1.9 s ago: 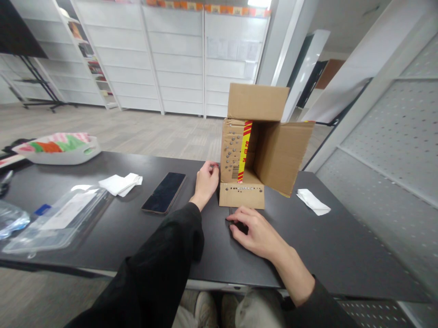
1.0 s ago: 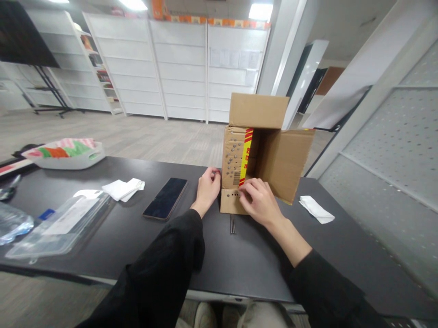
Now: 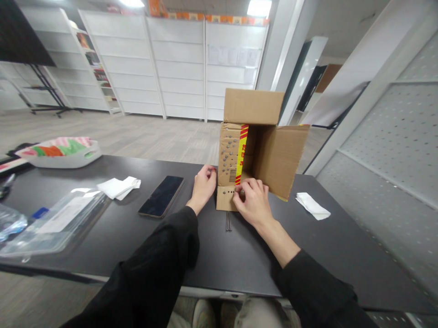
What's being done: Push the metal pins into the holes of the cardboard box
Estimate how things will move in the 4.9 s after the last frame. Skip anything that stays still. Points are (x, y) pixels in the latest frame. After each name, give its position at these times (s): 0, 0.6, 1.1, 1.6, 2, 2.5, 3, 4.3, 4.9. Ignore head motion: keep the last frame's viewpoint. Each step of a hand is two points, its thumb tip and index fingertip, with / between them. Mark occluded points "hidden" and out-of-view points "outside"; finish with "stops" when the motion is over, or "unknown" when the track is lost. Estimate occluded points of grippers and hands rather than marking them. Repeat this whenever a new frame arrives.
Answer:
thin metal pin: hidden hidden hidden hidden (235, 193) (235, 195) (232, 201) (230, 223) (230, 226)
right hand: (238, 193)/(238, 193) (238, 193)/(237, 193) (238, 192)/(237, 193) (238, 195)/(237, 196) (236, 196)/(236, 196) (238, 195)/(235, 195) (237, 197)/(235, 199) (237, 228)/(235, 226) (237, 233)/(233, 229)

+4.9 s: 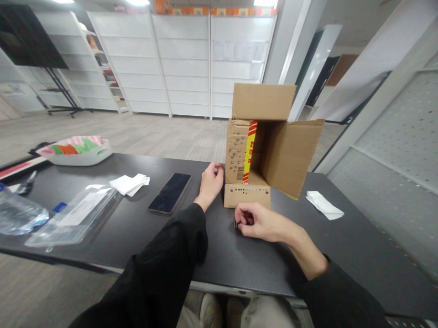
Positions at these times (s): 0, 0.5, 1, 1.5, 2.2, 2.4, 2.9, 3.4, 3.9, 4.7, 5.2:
right hand: (245, 231)/(241, 226) (241, 231)/(227, 223) (241, 230)/(232, 227) (239, 230)/(233, 227) (236, 229)/(233, 225) (236, 229)/(233, 226) (235, 216)/(234, 215) (249, 191)/(245, 186) (248, 190)/(245, 186) (249, 191)/(249, 192) (249, 192)/(247, 191)

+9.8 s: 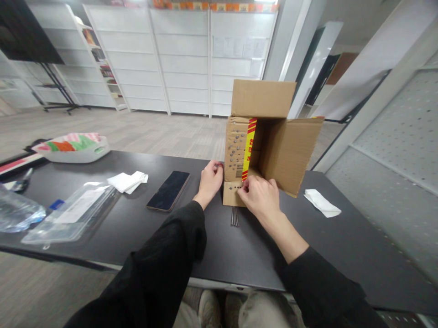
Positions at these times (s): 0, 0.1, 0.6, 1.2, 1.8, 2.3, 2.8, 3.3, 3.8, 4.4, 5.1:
thin metal pin: hidden hidden hidden hidden hidden hidden (242, 189) (241, 191) (237, 217) (236, 222) (236, 222)
right hand: (246, 187)/(248, 188) (246, 187)/(248, 188) (247, 188)/(248, 188) (246, 188)/(248, 189) (246, 188)/(247, 187) (246, 187)/(246, 187) (246, 188)/(244, 187) (246, 191)/(243, 193) (245, 216)/(241, 217) (241, 224)/(238, 225) (240, 228)/(236, 230)

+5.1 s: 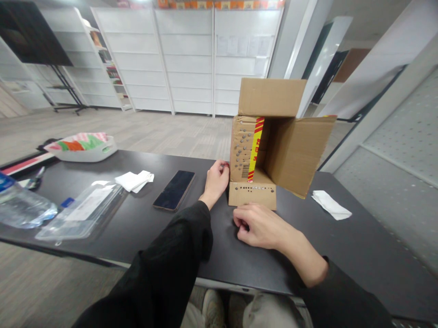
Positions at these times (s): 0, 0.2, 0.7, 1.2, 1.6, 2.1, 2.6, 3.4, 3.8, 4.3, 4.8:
right hand: (246, 229)/(242, 231) (246, 230)/(242, 230) (246, 228)/(242, 227) (246, 227)/(243, 225) (245, 223)/(243, 222) (239, 221)/(237, 217) (234, 226)/(234, 219) (236, 224)/(238, 221) (238, 222)/(237, 220) (239, 220)/(238, 219) (248, 195)/(243, 192)

